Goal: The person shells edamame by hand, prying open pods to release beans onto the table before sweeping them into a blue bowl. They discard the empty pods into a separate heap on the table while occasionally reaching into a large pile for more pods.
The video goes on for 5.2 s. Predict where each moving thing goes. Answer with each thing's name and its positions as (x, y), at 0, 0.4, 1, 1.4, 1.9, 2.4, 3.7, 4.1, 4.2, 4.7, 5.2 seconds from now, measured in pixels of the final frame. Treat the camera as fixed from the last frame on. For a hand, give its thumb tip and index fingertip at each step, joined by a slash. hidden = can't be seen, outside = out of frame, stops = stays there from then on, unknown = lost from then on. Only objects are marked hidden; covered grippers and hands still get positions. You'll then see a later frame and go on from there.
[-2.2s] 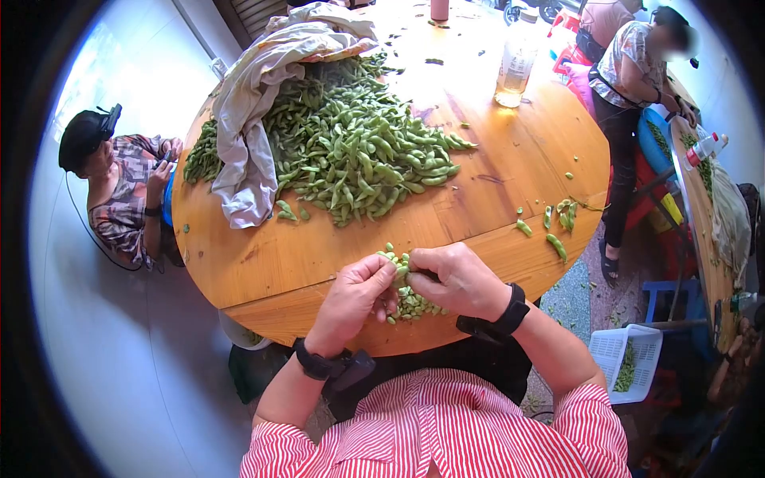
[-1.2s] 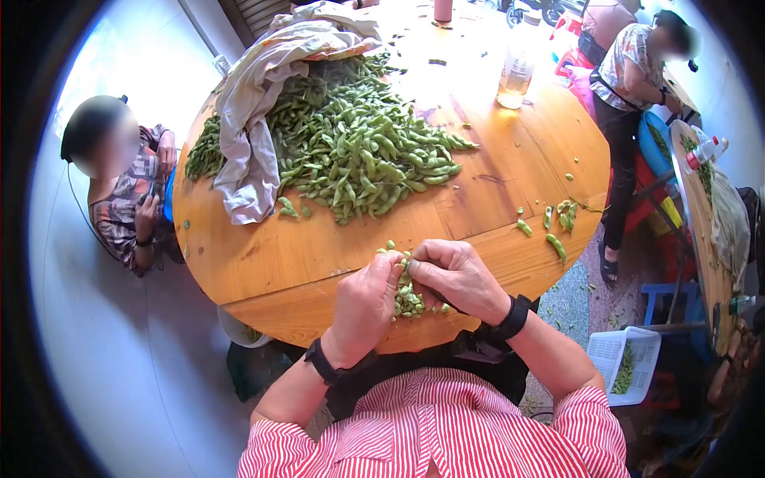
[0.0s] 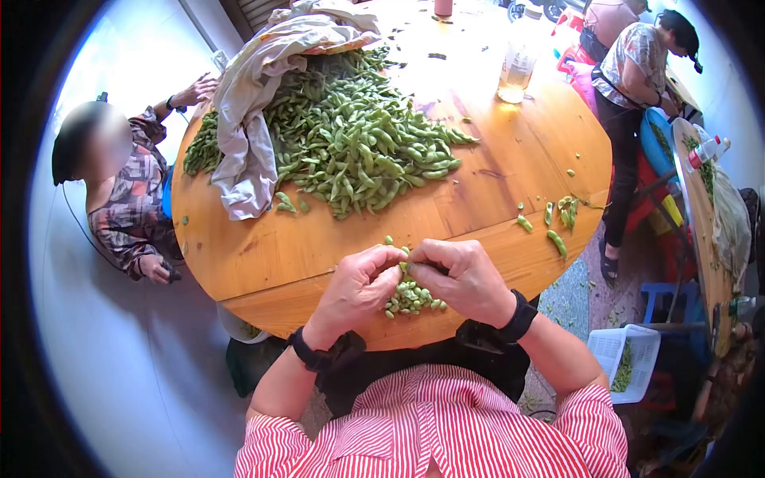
green edamame pod: (404, 265) (405, 264) (482, 225) stops
pile of shelled beans: (411, 296) (411, 296) (411, 296) (442, 308) (458, 338) (480, 358) hidden hidden hidden hidden hidden
blue plastic bowl: hidden hidden (419, 350) (419, 342) (421, 341) (437, 351) (442, 344) (431, 347) (438, 348) (422, 358) (422, 358)
left hand: (397, 270)/(408, 262) (396, 266)/(407, 260) (380, 281)/(370, 250) (436, 288)/(405, 240) (431, 299)/(428, 271) (440, 356)/(447, 339) (444, 375)/(453, 371) (400, 335)/(401, 312) (413, 343)/(412, 308) (387, 212)/(379, 188) (390, 199)/(381, 188)
right hand: (415, 269)/(418, 267) (418, 265)/(421, 262) (535, 300)/(534, 302) (476, 311)/(479, 303) (465, 321)/(474, 314) (473, 357)/(482, 351) (474, 358)/(478, 349) (475, 358)/(477, 352) (486, 365)/(484, 356) (494, 263)/(489, 244) (506, 226)/(501, 216)

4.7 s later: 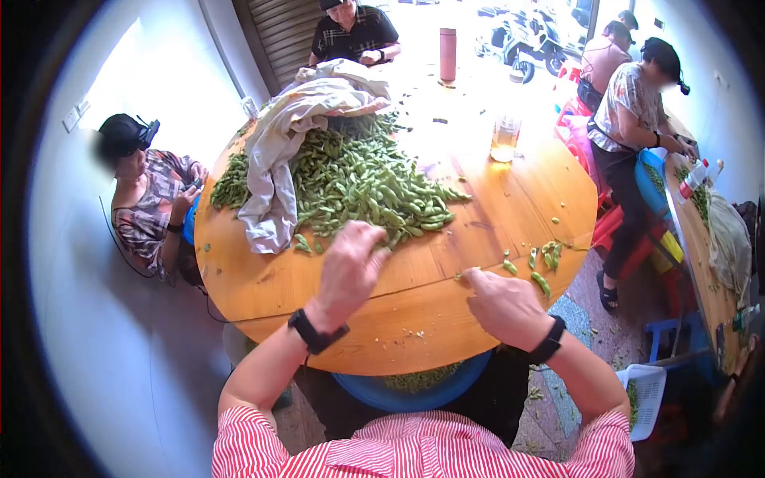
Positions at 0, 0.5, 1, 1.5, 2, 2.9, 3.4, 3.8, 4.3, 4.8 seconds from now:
green edamame pod: hidden (384, 237) (413, 296) (416, 305) (413, 311) (412, 303) stops
left hand: (386, 252)/(381, 232) (390, 243)/(383, 233) (414, 307)/(413, 301) (415, 314)/(408, 311) (408, 312)/(411, 318) (401, 296)/(410, 303) (410, 301)/(413, 310) (412, 297)/(417, 303) (415, 306)/(412, 300) (413, 308)/(412, 298)
right hand: (476, 297)/(472, 281) (488, 267)/(483, 259) (431, 301)/(426, 287) (427, 309)/(425, 300) (425, 313)/(423, 308) (424, 299)/(428, 305) (418, 303)/(416, 297) (421, 297)/(422, 293) stops

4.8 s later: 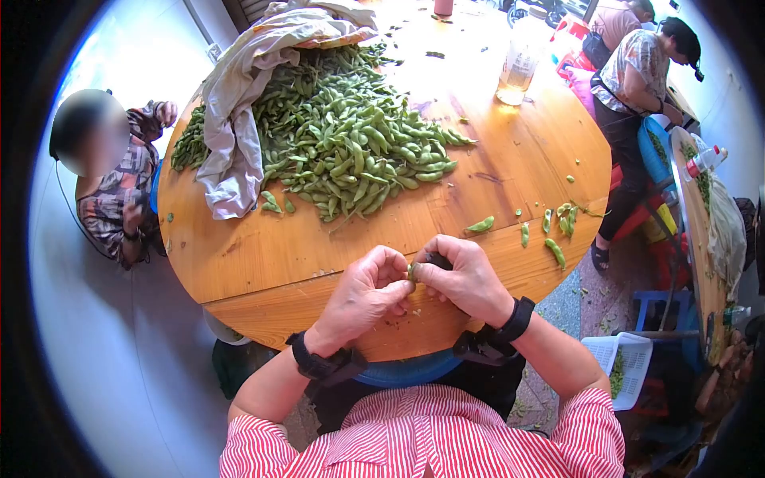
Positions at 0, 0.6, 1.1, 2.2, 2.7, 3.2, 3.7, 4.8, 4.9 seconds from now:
small dark knife: (438, 261) (431, 264) (451, 251) (423, 263) (425, 260) (433, 266) (430, 270) (430, 263) (429, 262)
green edamame pod: (411, 272) (411, 281) (432, 269) (495, 221) stops
green edamame pod: hidden hidden hidden (369, 154) (406, 253) (408, 259) (411, 266) (404, 271) (403, 272)
left hand: (410, 284)/(407, 270) (403, 272)/(406, 266) (399, 276)/(401, 269) (367, 156)/(362, 143) (401, 270)/(397, 263) (408, 278)/(400, 268) (404, 287)/(398, 279) (392, 268)/(405, 272) (388, 267)/(402, 272)
right hand: (417, 268)/(420, 268) (414, 271)/(415, 268) (442, 257)/(441, 253) (423, 269)/(418, 258) (422, 266)/(412, 260) (426, 270)/(417, 259) (424, 274)/(420, 262) (419, 269)/(418, 267) (420, 270)/(418, 269)

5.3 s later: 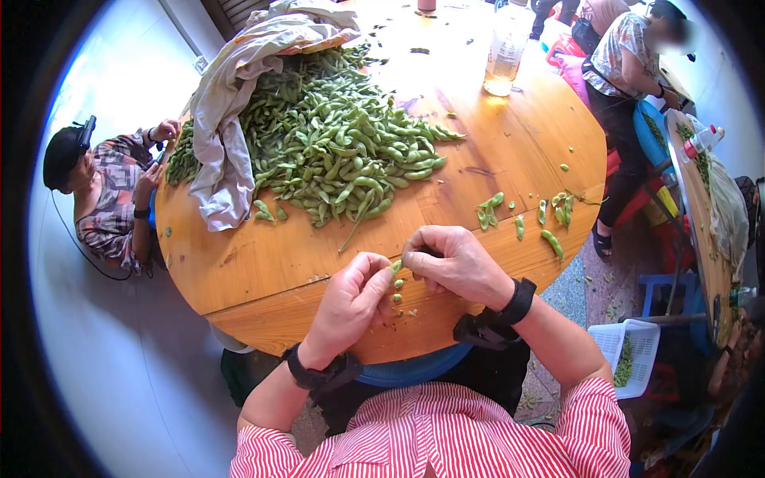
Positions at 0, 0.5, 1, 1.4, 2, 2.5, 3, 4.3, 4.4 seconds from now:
small dark knife: (428, 252) (445, 294) (427, 260) (425, 261) (429, 266) (434, 266) (461, 241) (423, 257) (412, 261)
green edamame pod: (396, 268) (399, 277) (395, 278) (396, 275) (399, 278) (403, 279) (432, 250) (490, 232) (490, 232)
green edamame pod: hidden hidden hidden hidden hidden hidden hidden (375, 222) (386, 246)
left hand: (387, 270)/(393, 273) (395, 279)/(398, 270) (369, 274)/(379, 265) (387, 278)/(392, 270) (387, 279)/(397, 272) (390, 279)/(400, 272) (378, 278)/(386, 267) (354, 228)/(360, 231) (367, 246)/(374, 245)
right hand: (407, 257)/(409, 261) (411, 270)/(405, 276) (413, 268)/(411, 270) (412, 268)/(410, 268) (415, 276)/(412, 273) (419, 277)/(416, 272) (452, 243)/(450, 240) (416, 261)/(405, 250) (405, 263)/(393, 256)

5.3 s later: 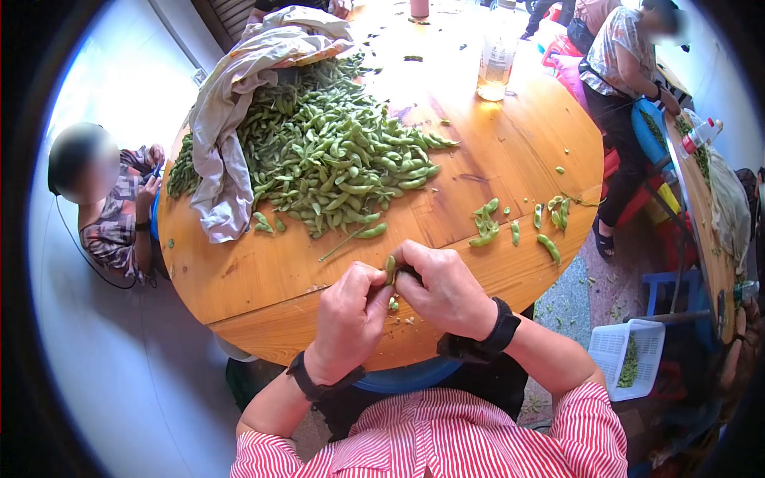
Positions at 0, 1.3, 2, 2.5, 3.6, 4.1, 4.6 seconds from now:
left hand: (389, 285)/(380, 278) (397, 285)/(394, 289) (385, 266)/(395, 280) (375, 260)/(385, 281) (392, 287)/(386, 282) (388, 289)/(385, 285) (392, 281)/(394, 274)
right hand: (401, 273)/(400, 265) (407, 289)/(409, 290) (407, 280)/(410, 283) (395, 279)/(390, 261) (401, 270)/(406, 258) (393, 273)/(397, 259) (398, 269)/(405, 252)

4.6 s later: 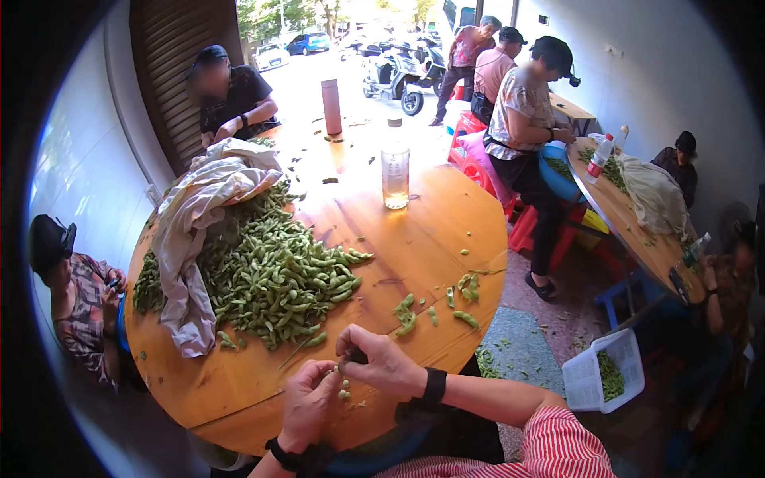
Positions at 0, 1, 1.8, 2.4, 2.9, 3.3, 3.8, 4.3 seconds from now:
small dark knife: (356, 356) hidden (369, 362) (363, 365) (358, 366) (358, 366) (368, 379) (352, 370)
green edamame pod: (338, 368) (399, 324) stops
green edamame pod: (316, 339) (316, 339) (313, 336) (342, 363) (342, 369) (342, 370) (340, 372) (337, 374)
left hand: (338, 373)/(339, 368) (334, 385)/(337, 376) (311, 347)/(303, 342) (341, 375)/(338, 369) (344, 381)/(336, 376) (340, 381)/(337, 380) (333, 376)/(336, 380) (330, 373)/(331, 385)
right hand: (340, 362)/(343, 349) (405, 314)/(405, 306) (374, 365)/(365, 357) (355, 369)/(349, 367) (352, 367)/(349, 362) (352, 370)/(347, 364) (345, 373)/(348, 377) (341, 376)/(344, 373)

